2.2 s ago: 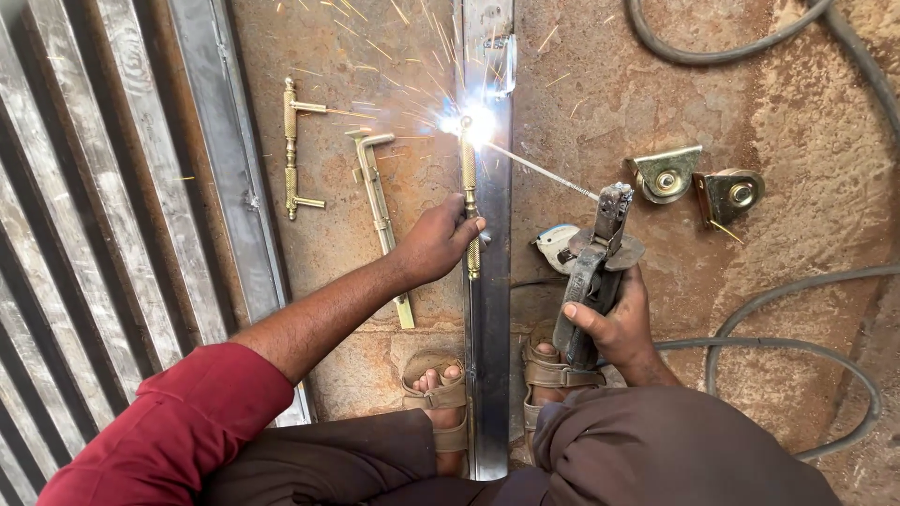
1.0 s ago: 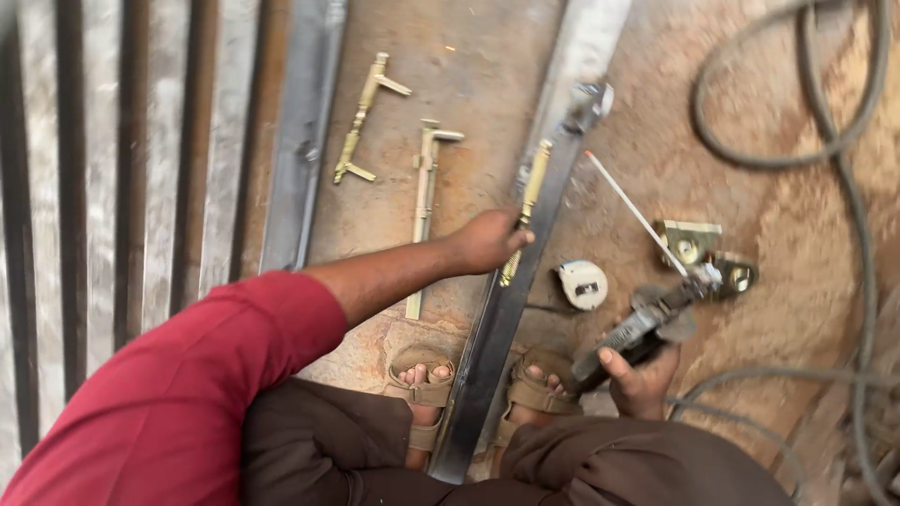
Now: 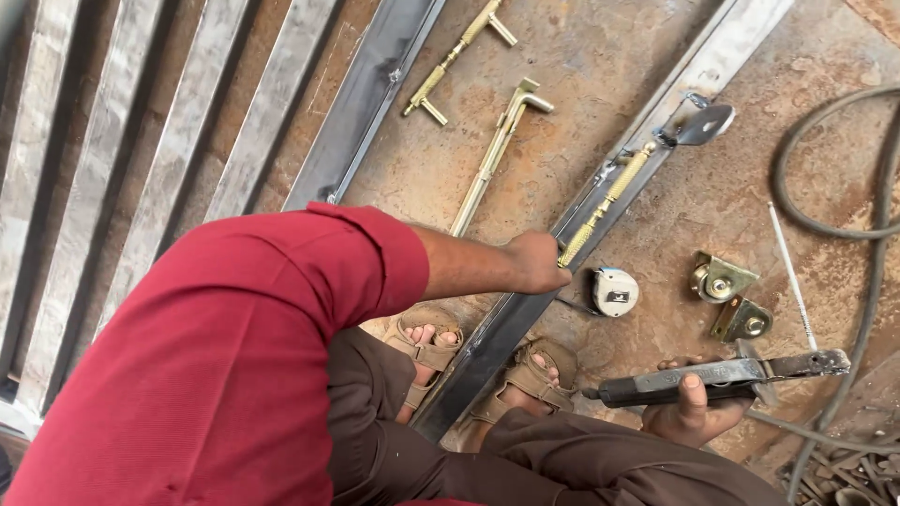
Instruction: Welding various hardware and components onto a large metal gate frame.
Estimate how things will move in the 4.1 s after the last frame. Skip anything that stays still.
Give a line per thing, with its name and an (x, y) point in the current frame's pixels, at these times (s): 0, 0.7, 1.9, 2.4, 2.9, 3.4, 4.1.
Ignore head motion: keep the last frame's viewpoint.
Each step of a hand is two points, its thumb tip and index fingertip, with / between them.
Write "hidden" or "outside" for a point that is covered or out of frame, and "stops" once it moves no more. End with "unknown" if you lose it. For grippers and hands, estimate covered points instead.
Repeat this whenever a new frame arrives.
welding electrode holder with rod: (710, 378) (729, 400) (676, 407) (673, 396) (663, 385) stops
left hand: (565, 279)/(540, 265) (581, 222)/(559, 215) (603, 242)/(569, 209) (604, 240)/(575, 206) (607, 239)/(583, 183) (607, 238)/(587, 180) (594, 191)/(590, 175)
right hand: (694, 376)/(742, 364) (686, 409)/(758, 381) (667, 429)/(652, 375) (656, 419)/(655, 363) (642, 408)/(654, 355) (643, 412)/(663, 354) (637, 408)/(654, 348)

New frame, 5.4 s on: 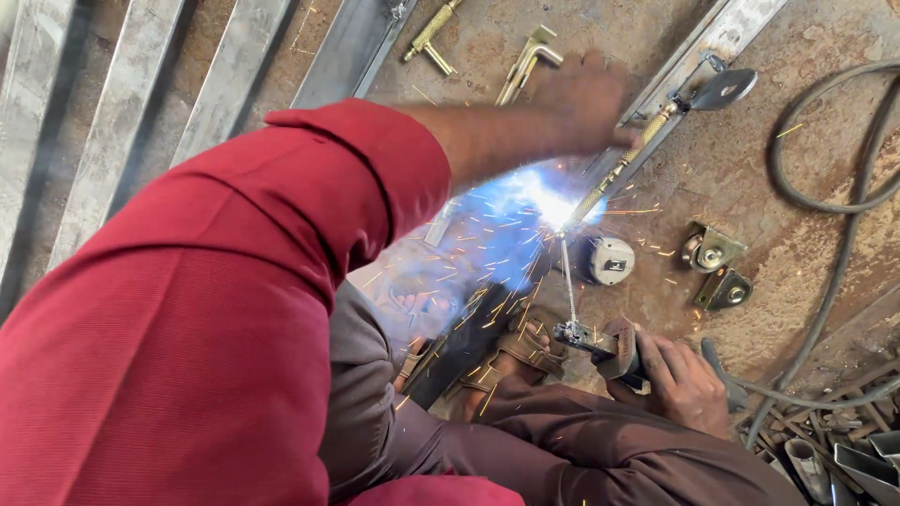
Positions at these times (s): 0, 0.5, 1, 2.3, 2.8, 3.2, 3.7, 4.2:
welding electrode holder with rod: (636, 358) (848, 349) (809, 326) (710, 290) (705, 293) (695, 290) (581, 380) (535, 347)
right hand: (610, 380)/(638, 326) (792, 389)/(837, 347) (813, 341)/(828, 291) (707, 317)/(727, 253) (702, 319)/(722, 256) (693, 318)/(714, 261) (559, 406)/(599, 384) (533, 354)/(560, 336)

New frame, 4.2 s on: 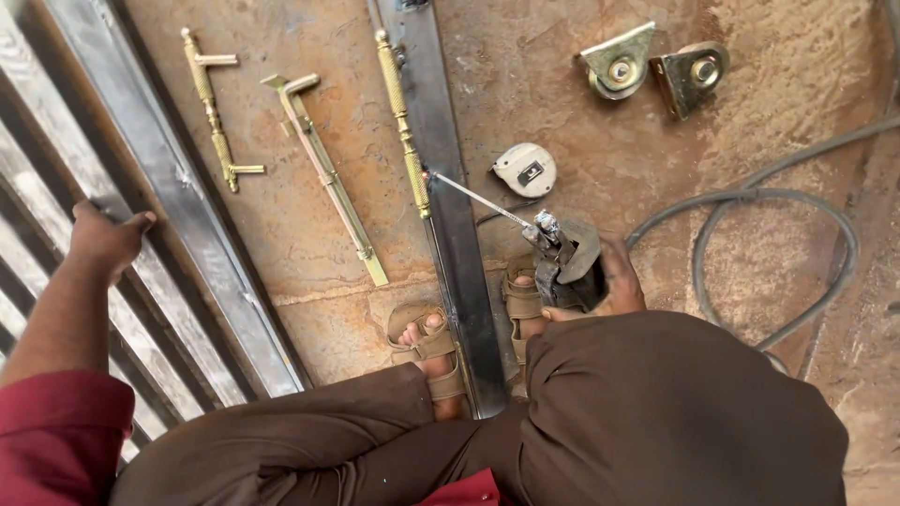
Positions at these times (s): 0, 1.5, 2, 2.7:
right hand: (576, 274)/(584, 239) (541, 304)/(558, 238) (539, 314)/(560, 239) (542, 315)/(560, 238)

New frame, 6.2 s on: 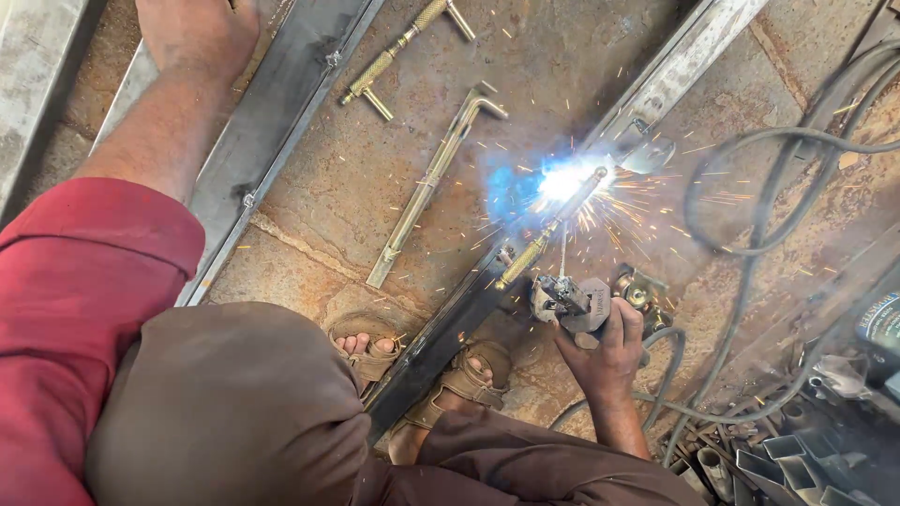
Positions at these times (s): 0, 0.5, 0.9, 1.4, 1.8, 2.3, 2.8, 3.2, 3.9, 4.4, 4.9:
welding electrode holder with rod: (581, 306) (585, 307) (593, 307) (870, 324) (705, 180) (691, 178) (694, 181) (688, 174) (688, 180) (682, 183) (814, 189)
right hand: (558, 325)/(608, 297) (561, 322)/(611, 297) (570, 331)/(614, 308) (777, 373)/(880, 314) (681, 227)/(756, 146) (667, 212)/(730, 137) (669, 212)/(726, 139) (659, 210)/(716, 133) (655, 220)/(713, 140) (650, 218)/(715, 146) (734, 272)/(830, 175)

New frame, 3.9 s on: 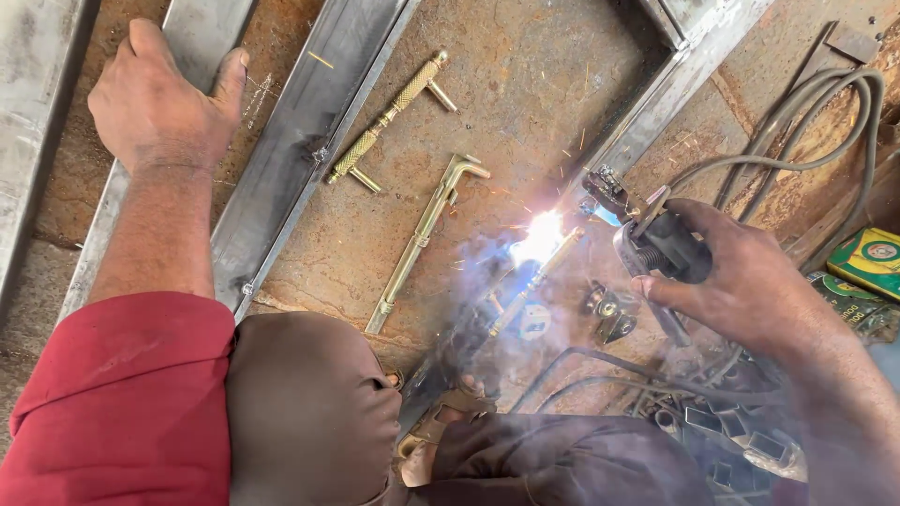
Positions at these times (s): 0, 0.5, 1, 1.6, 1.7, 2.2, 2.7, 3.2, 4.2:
welding electrode holder with rod: (664, 246) (659, 248) (779, 284) (778, 505) (753, 469) (763, 313) (723, 292) (712, 288) (708, 283)
left hand: (237, 70)/(161, 65) (237, 70)/(161, 60) (236, 49)/(151, 45) (227, 11)/outside (312, 22)/outside (691, 255)/(652, 233) (639, 257)/(629, 230) (609, 236)/(602, 222) (668, 217)/(623, 207)
right hand: (639, 287)/(683, 204) (634, 285)/(685, 210) (717, 359)/(791, 267) outside/(813, 489) (704, 501)/(812, 467) (702, 350)/(819, 290) (666, 333)/(764, 274) (658, 332)/(746, 267) (654, 326)/(741, 265)

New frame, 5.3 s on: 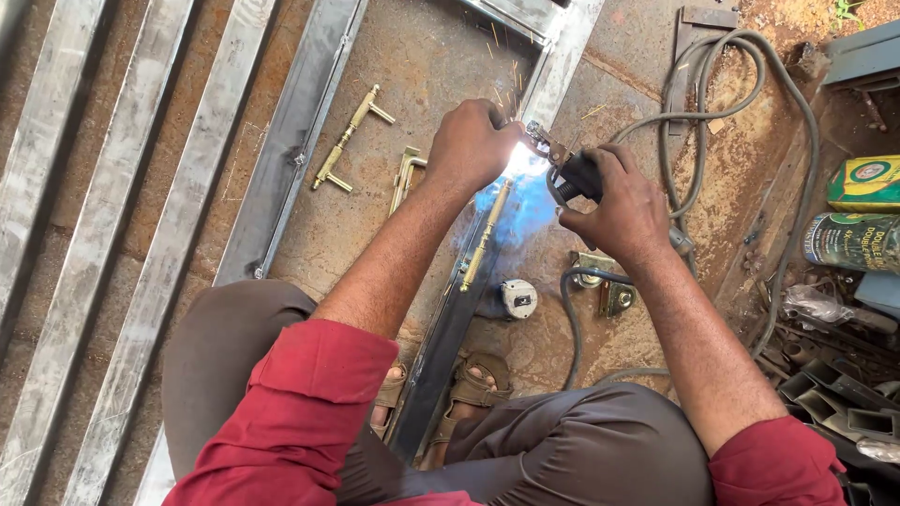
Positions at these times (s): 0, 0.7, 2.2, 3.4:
welding electrode holder with rod: (577, 174) (575, 173) (824, 256) (688, 290)
white tape measure: (517, 298) (517, 298) (517, 298) (581, 276)
left hand: (519, 131)/(498, 138) (521, 130)/(500, 139) (494, 115)/(475, 120) (392, 202)/(387, 187)
right hand: (564, 219)/(591, 151) (564, 216)/(590, 149) (800, 294)/(852, 276) (570, 283)/(592, 253)

